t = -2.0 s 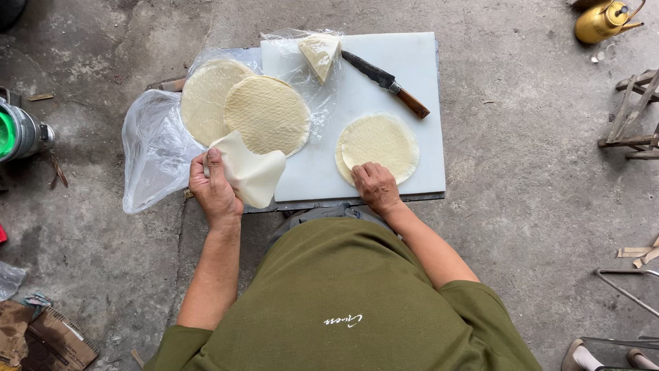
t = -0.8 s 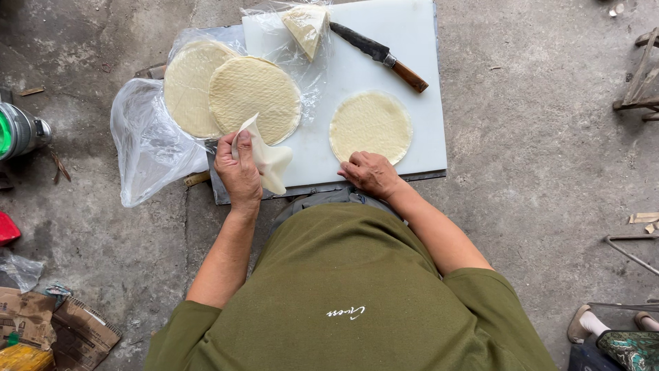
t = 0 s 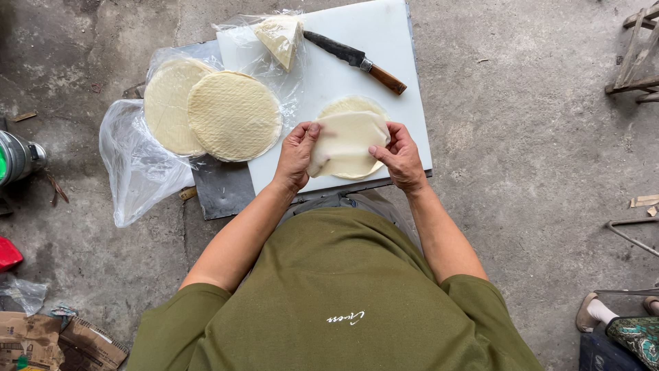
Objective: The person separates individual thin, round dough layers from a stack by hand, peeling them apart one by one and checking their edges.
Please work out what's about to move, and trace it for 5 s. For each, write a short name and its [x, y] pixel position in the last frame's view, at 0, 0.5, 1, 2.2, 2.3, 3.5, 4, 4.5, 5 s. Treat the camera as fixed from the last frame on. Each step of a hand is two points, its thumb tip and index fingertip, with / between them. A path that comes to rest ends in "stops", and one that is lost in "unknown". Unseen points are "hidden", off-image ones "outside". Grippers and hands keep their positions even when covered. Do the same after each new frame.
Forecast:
thin round dough sheet: [348, 143] [352, 129] [352, 114] [342, 129] [342, 130] [338, 133] stops
stack of round dough sheets: [235, 115] [235, 115] [235, 115] [235, 115] [235, 115] [235, 115] [220, 111] [263, 146] [332, 140]
left hand: [313, 128]/[321, 129] [323, 126]/[316, 117] [314, 136]/[315, 133] [309, 121]/[308, 120] [309, 124]/[308, 121] [334, 157]/[324, 132] [210, 118]/[156, 111] [222, 159]/[222, 143] [156, 116]/[141, 120]
right hand: [374, 150]/[380, 127] [379, 128]/[385, 121] [391, 135]/[391, 126] [375, 118]/[378, 115] [375, 118]/[379, 115] [366, 129]/[381, 108] [351, 151]/[364, 126] [296, 151]/[301, 128] [344, 150]/[339, 135]

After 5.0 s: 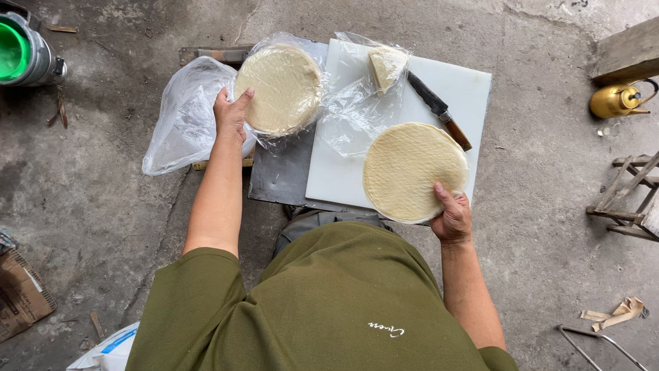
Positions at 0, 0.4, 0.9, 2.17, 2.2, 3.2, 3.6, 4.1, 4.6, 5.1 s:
stack of round dough sheets: [415, 172] [435, 183] [395, 168] [346, 150] [347, 150] [356, 159] [360, 155] [366, 162] [350, 140] [344, 152]
plastic-wrapped dough stack: [278, 89] [287, 92] [292, 97] stops
clear plastic wrap: hidden [353, 116] [371, 109] stops
left hand: [253, 89]/[228, 85] [275, 106]/[269, 101] [336, 151]/[334, 134] [326, 171]/[350, 158] [327, 169]/[352, 161] [365, 194]/[348, 142] [363, 196]/[357, 149] [328, 146]/[320, 131] [335, 168]/[332, 136] [335, 173]/[337, 157]
right hand: [439, 186]/[436, 172] [455, 198]/[458, 181] [416, 182]/[409, 172] [334, 185]/[339, 179] [335, 184]/[339, 179] [367, 172]/[355, 170] [376, 163]/[365, 172] [427, 155]/[417, 162] [379, 172]/[374, 157] [350, 189]/[361, 171]

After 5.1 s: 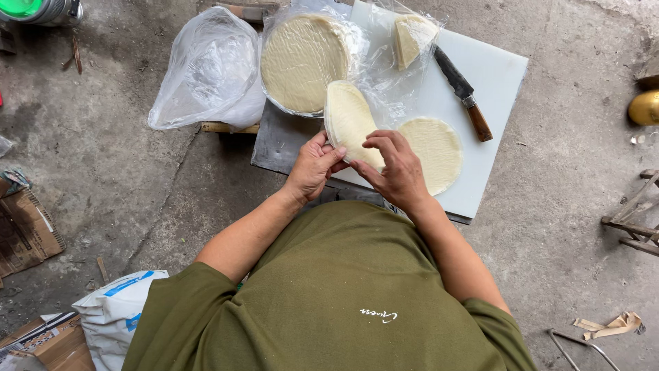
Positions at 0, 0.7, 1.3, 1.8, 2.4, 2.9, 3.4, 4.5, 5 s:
stack of round dough sheets: [352, 126] [358, 127] [375, 122] [361, 139] [374, 149] [380, 144] [359, 139] [287, 124] [290, 122]
thin round dough sheet: hidden hidden hidden [390, 134] [416, 140] [445, 147] [446, 158] [436, 151] [434, 148]
left hand: [341, 147]/[344, 130] [344, 150]/[349, 153] [367, 157]/[373, 152] [354, 135]/[366, 130] [366, 147]/[380, 144] [349, 139]/[364, 134] [324, 129]/[339, 121] [259, 121]/[267, 109] [264, 119]/[271, 109]
right hand: [355, 164]/[368, 146] [348, 158]/[358, 145] [372, 146]/[383, 135] [376, 152]/[377, 145] [391, 147]/[396, 140] [455, 136]/[447, 133] [478, 150]/[467, 149] [395, 141]/[399, 139] [385, 146]/[390, 146]

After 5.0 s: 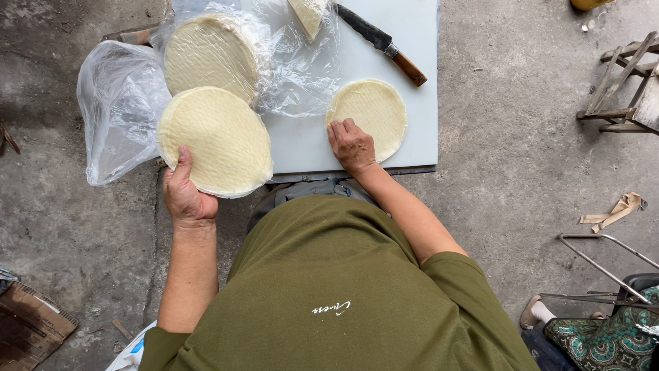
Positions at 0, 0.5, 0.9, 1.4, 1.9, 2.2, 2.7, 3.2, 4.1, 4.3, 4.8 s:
stack of round dough sheets: [214, 141] [213, 142] [220, 143] [233, 148] [282, 149] [279, 147] [262, 144] [262, 152] [278, 144] [274, 156] [283, 152]
thin round dough sheet: [367, 120] [365, 121] [363, 123] [364, 134] stops
left hand: [183, 149]/[192, 134] [183, 150]/[189, 133] [189, 152]/[196, 136] [206, 159]/[214, 143] [225, 153]/[241, 151] [246, 155]/[257, 154] [270, 160]/[277, 156] [277, 163]/[280, 158] [265, 153]/[268, 144] [257, 150]/[267, 139] [283, 162]/[280, 146]
right hand: [330, 129]/[335, 128] [391, 111]/[407, 103] [390, 112]/[401, 108] [371, 110]/[380, 101] [299, 122]/[301, 96] [296, 117]/[298, 81] [274, 161]/[274, 154] [277, 164]/[280, 154] [272, 165]/[280, 158] [287, 145]/[294, 140] [290, 124]/[292, 124]

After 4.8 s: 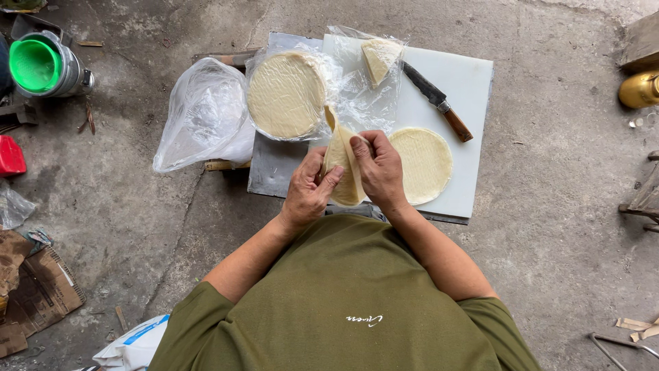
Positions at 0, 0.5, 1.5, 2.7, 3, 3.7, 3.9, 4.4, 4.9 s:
stack of round dough sheets: [341, 162] [336, 158] [317, 146] [278, 133] [280, 135] [282, 135] [283, 135] stops
thin round dough sheet: [355, 155] [353, 151] [405, 152] [428, 162] stops
left hand: [341, 169]/[341, 156] [329, 150]/[338, 153] [272, 143]/[283, 132] [242, 130]/[248, 117] [246, 130]/[252, 117] unknown
right hand: [354, 139]/[353, 140] [336, 163]/[351, 144] [451, 144]/[442, 140] [392, 172]/[396, 171] [388, 176]/[391, 170] [449, 175]/[453, 182] [442, 177]/[453, 179] [412, 194]/[415, 190] [410, 195]/[413, 192]

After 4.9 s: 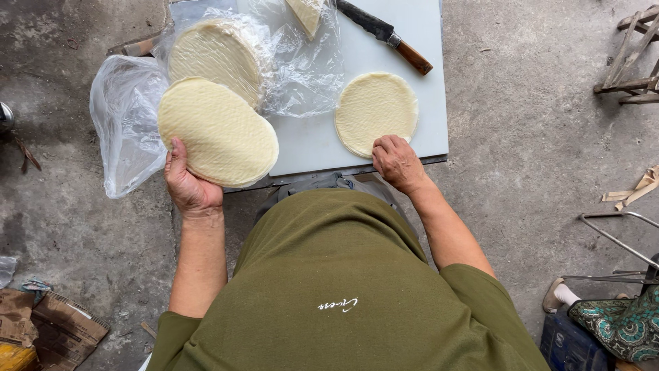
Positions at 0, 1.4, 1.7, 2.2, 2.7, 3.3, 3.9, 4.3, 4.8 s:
stack of round dough sheets: [217, 132] [218, 169] [198, 181] [201, 169] [233, 115] [236, 125] [229, 129] [237, 125] [240, 113]
thin round dough sheet: [376, 113] [348, 129] stops
clear plastic wrap: [303, 80] [303, 80] [295, 78] [265, 65] [269, 73] [279, 87] [259, 73] [274, 77] [244, 57]
left hand: [174, 139]/[181, 123] [176, 178]/[185, 164] [158, 196]/[165, 183] [166, 166]/[177, 161] [202, 90]/[211, 91] [201, 108]/[211, 107] [184, 111]/[192, 111] [197, 108]/[205, 105] [212, 109]/[220, 114]
right hand: [374, 156]/[375, 152] [294, 70]/[307, 35] [301, 61]/[333, 44] [278, 63]/[308, 45] [282, 86]/[277, 74] [289, 87]/[289, 80] [279, 86]/[276, 78] [286, 69]/[281, 64] [272, 78]/[280, 63]

